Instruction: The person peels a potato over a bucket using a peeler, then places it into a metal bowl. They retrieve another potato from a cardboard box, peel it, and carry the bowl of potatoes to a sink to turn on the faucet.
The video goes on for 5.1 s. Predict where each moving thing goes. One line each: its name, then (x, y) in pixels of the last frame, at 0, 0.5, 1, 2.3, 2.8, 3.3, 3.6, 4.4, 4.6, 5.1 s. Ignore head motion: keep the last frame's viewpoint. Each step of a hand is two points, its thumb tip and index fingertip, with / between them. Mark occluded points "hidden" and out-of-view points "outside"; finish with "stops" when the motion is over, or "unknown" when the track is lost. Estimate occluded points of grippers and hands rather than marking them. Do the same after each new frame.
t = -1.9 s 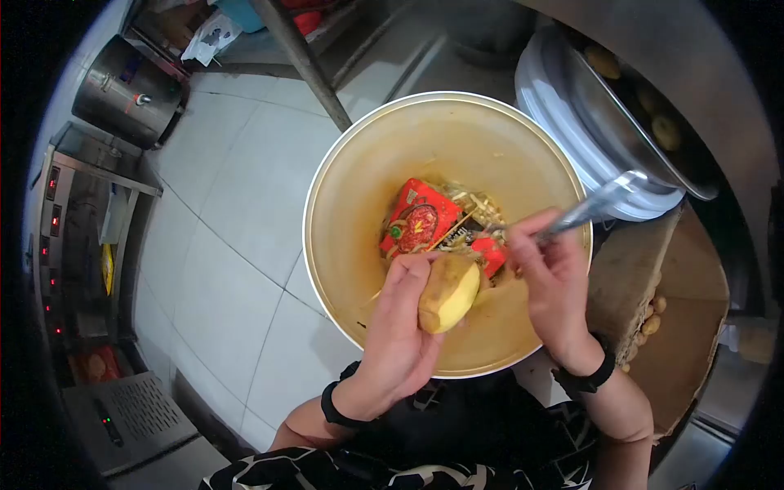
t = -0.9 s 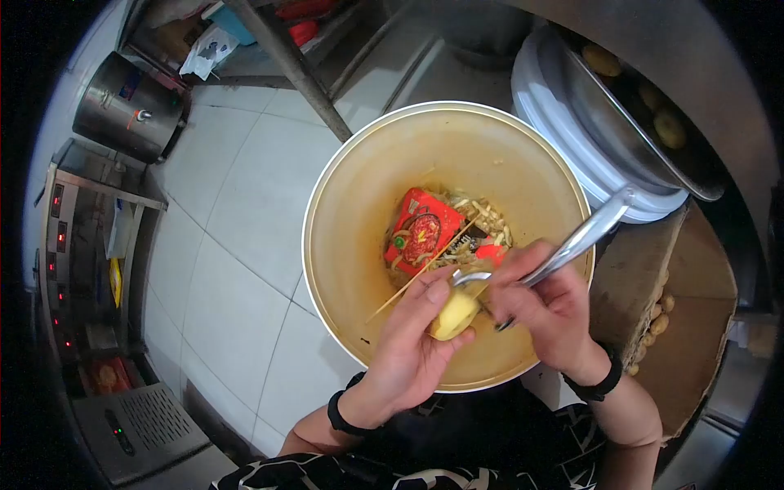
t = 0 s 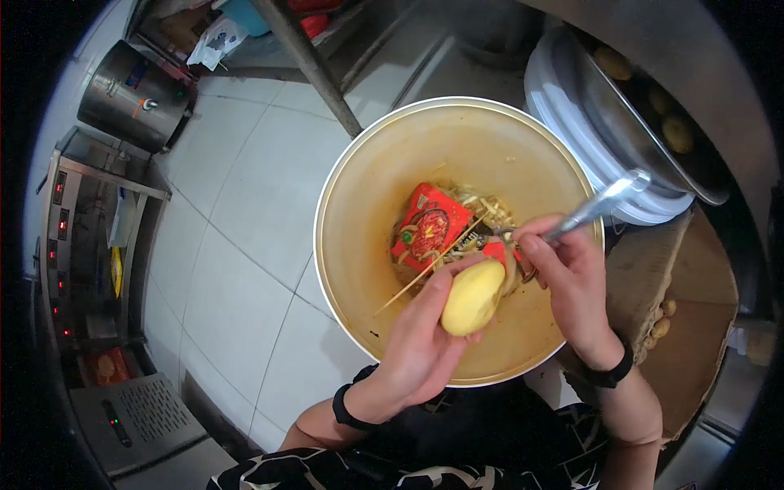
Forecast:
metal Y-shaped peeler: (561, 227) (548, 282) (551, 278) (548, 263) (554, 277) (574, 255) (549, 249) (513, 291) (545, 240) (529, 274)
partly peeled yellow potato: (473, 296) (464, 293) (460, 292) (467, 299) (463, 300) (462, 306) (459, 312) (451, 311) (456, 325) (449, 316)
left hand: (433, 274)/(472, 260) (431, 266)/(479, 264) (421, 263)/(476, 265) (429, 269)/(467, 266) (418, 268)/(473, 274) (434, 274)/(459, 268) (436, 285)/(468, 268) (418, 269)/(468, 268) (432, 276)/(479, 281) (408, 268)/(464, 272)
right hand: (528, 243)/(522, 240) (508, 309)/(501, 296) (508, 306)/(497, 299) (512, 287)/(503, 282) (517, 307)/(504, 305) (546, 270)/(531, 269) (518, 268)/(508, 269) (475, 331)/(458, 331) (518, 257)/(504, 260) (486, 306)/(471, 300)

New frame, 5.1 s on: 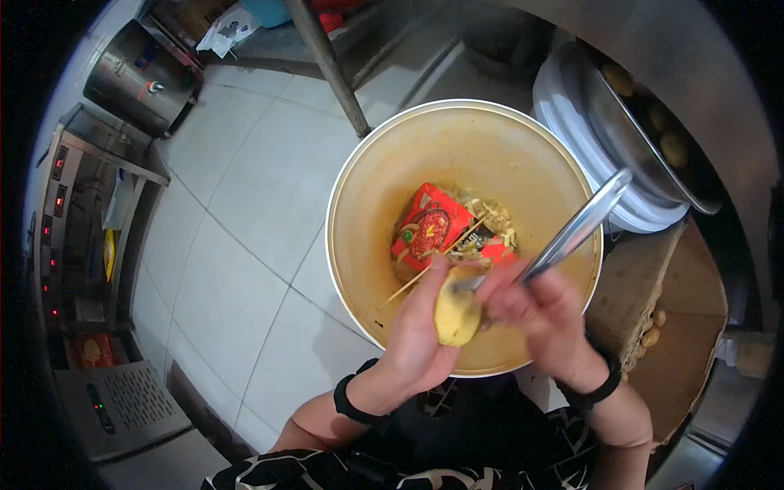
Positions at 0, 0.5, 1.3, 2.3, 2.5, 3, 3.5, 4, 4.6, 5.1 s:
metal Y-shaped peeler: (541, 262) (573, 241) (530, 305) (537, 285) (550, 252) (549, 253) (569, 286) (585, 229) (565, 232) (570, 227)
partly peeled yellow potato: (459, 305) (460, 296) (460, 295) (464, 298) (466, 313) (471, 321) (467, 297) (468, 302) (472, 299) (487, 331)
left hand: (423, 257)/(475, 264) (432, 253)/(481, 259) (439, 258)/(482, 257) (444, 256)/(476, 257) (445, 269)/(477, 269) (437, 270)/(475, 269) (438, 260)/(479, 262) (440, 263)/(478, 270) (437, 260)/(491, 258) (504, 357)/(499, 292)
right hand: (502, 290)/(487, 286) (535, 262)/(520, 267) (483, 343)/(474, 344) (493, 326)/(483, 326) (522, 270)/(506, 273) (525, 274)/(508, 277) (529, 299)/(517, 297) (545, 241)/(533, 244) (530, 249)/(524, 249) (547, 254)/(534, 254)

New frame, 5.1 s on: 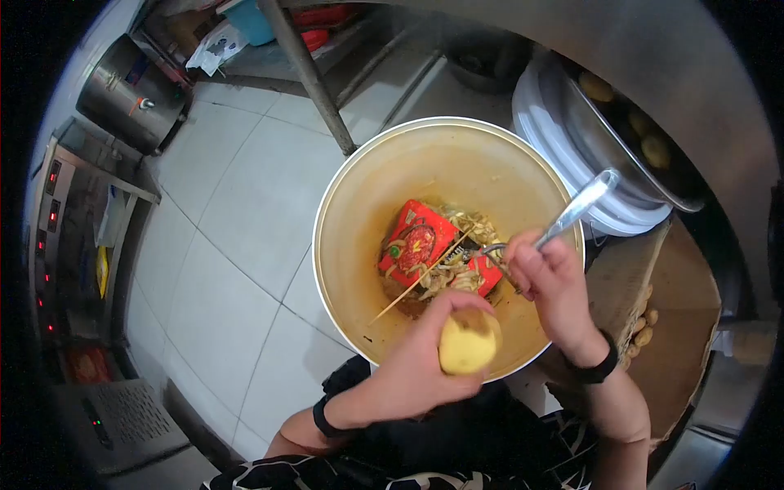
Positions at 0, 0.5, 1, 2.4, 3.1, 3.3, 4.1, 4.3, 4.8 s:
metal Y-shaped peeler: (546, 235) (540, 277) (527, 273) (535, 273) (545, 277) (542, 276) (532, 253) (515, 291) (695, 303)
partly peeled yellow potato: (469, 339) (459, 323) (459, 322) (455, 316) (452, 312) (454, 315) (414, 287) (419, 291) (648, 231)
left hand: (488, 363)/(479, 302) (476, 338)/(459, 291) (469, 334)/(456, 289) (469, 329)/(452, 280) (480, 331)/(459, 276) (484, 335)/(467, 280) (390, 277)/(412, 250) (401, 291)/(419, 252) (473, 342)/(464, 272)
right hand: (524, 262)/(512, 263) (509, 308)/(494, 317) (493, 315)/(482, 319) (497, 307)/(485, 312) (517, 298)/(500, 303) (518, 301)/(500, 306) (505, 269)/(492, 272) (488, 312)/(474, 256) (634, 265)/(693, 189)

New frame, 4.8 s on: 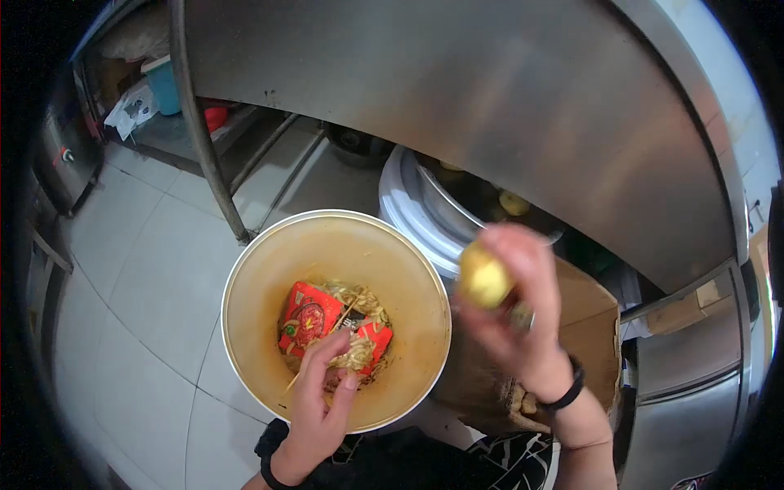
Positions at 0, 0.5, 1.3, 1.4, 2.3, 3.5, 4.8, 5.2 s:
metal Y-shaped peeler: (522, 316) (576, 299) (531, 340) (530, 341) (533, 348) (516, 378) (421, 311) (409, 343)
partly peeled yellow potato: (486, 274) (501, 213) hidden hidden hidden hidden hidden hidden
oval brown potato: hidden hidden hidden hidden (527, 363) (518, 393) (334, 363) (344, 368)
left hand: (360, 385)/(340, 333) (367, 375)/(360, 343) (359, 364)/(348, 348) (359, 364)/(348, 346) (371, 368)/(369, 363) (364, 368)/(361, 362) (310, 341)/(347, 337) (322, 341)/(348, 334)
right hand: (466, 303)/(492, 241) (563, 301)/(562, 291) (535, 345)/(535, 340) (530, 348)/(533, 341) (532, 368)/(521, 354) (530, 387)/(520, 377) (434, 278)/(394, 308) (372, 359)/(376, 350)

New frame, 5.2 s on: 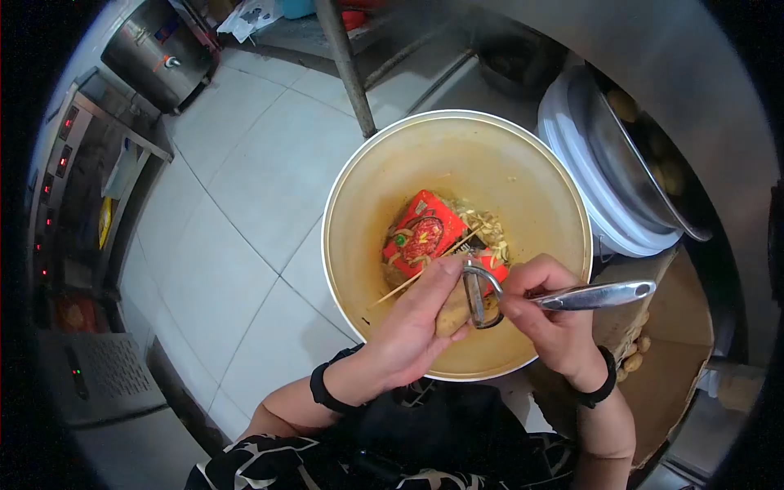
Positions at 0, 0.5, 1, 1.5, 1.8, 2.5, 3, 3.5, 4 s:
metal Y-shaped peeler: (554, 299) (538, 291) (588, 265) (563, 250) (575, 285) (547, 276) (548, 304) (585, 256) (558, 253)
left hand: (444, 263)/(476, 263) (450, 273)/(475, 268) (437, 255)/(478, 265) (448, 271)/(482, 281) (434, 253)/(485, 267) (433, 258)/(478, 264) (435, 254)/(481, 260) (434, 252)/(474, 255) (439, 260)/(471, 269)
right hand: (502, 304)/(511, 295) (488, 307)/(504, 295) (537, 263)/(551, 262) (519, 273)/(531, 267) (525, 284)/(538, 282) (503, 287)/(513, 283) (493, 313)/(508, 312) (527, 264)/(535, 268) (517, 262)/(527, 264)

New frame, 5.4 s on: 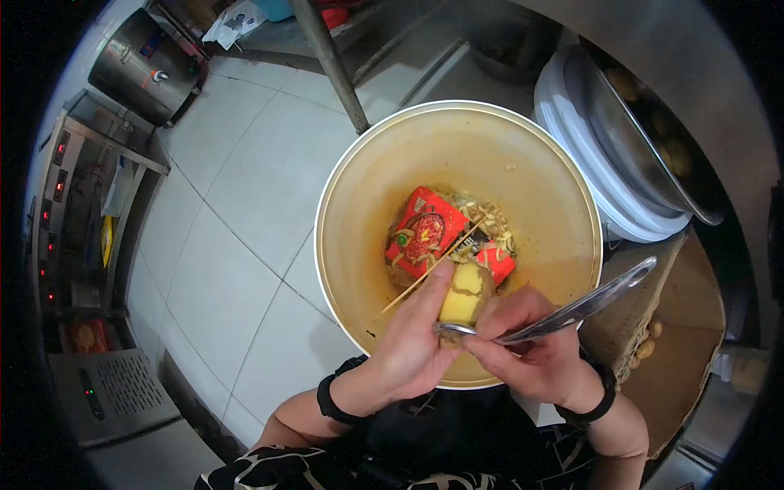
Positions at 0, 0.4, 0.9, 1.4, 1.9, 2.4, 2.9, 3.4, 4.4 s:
metal Y-shaped peeler: (541, 326) (588, 256) (576, 245) (575, 264) (582, 245) (569, 262) (580, 260) (556, 310) (536, 295)
oval brown potato: (464, 301) (466, 304) (464, 304) (470, 309) (456, 325) (472, 336) (471, 336) (467, 312) (465, 309)
left hand: (442, 263)/(476, 264) (447, 265)/(476, 269) (440, 260)/(477, 272) (450, 267)/(479, 269) (444, 270)/(462, 266) (485, 304)/(490, 307) (484, 298)/(487, 268) (452, 271)/(470, 281) (444, 269)/(480, 277)
right hand: (478, 351)/(496, 329) (537, 265)/(555, 263) (536, 254)/(545, 253) (543, 271)/(554, 256) (548, 257)/(550, 254) (542, 272)/(540, 265) (545, 273)/(560, 257) (475, 340)/(513, 330) (486, 321)/(494, 304)

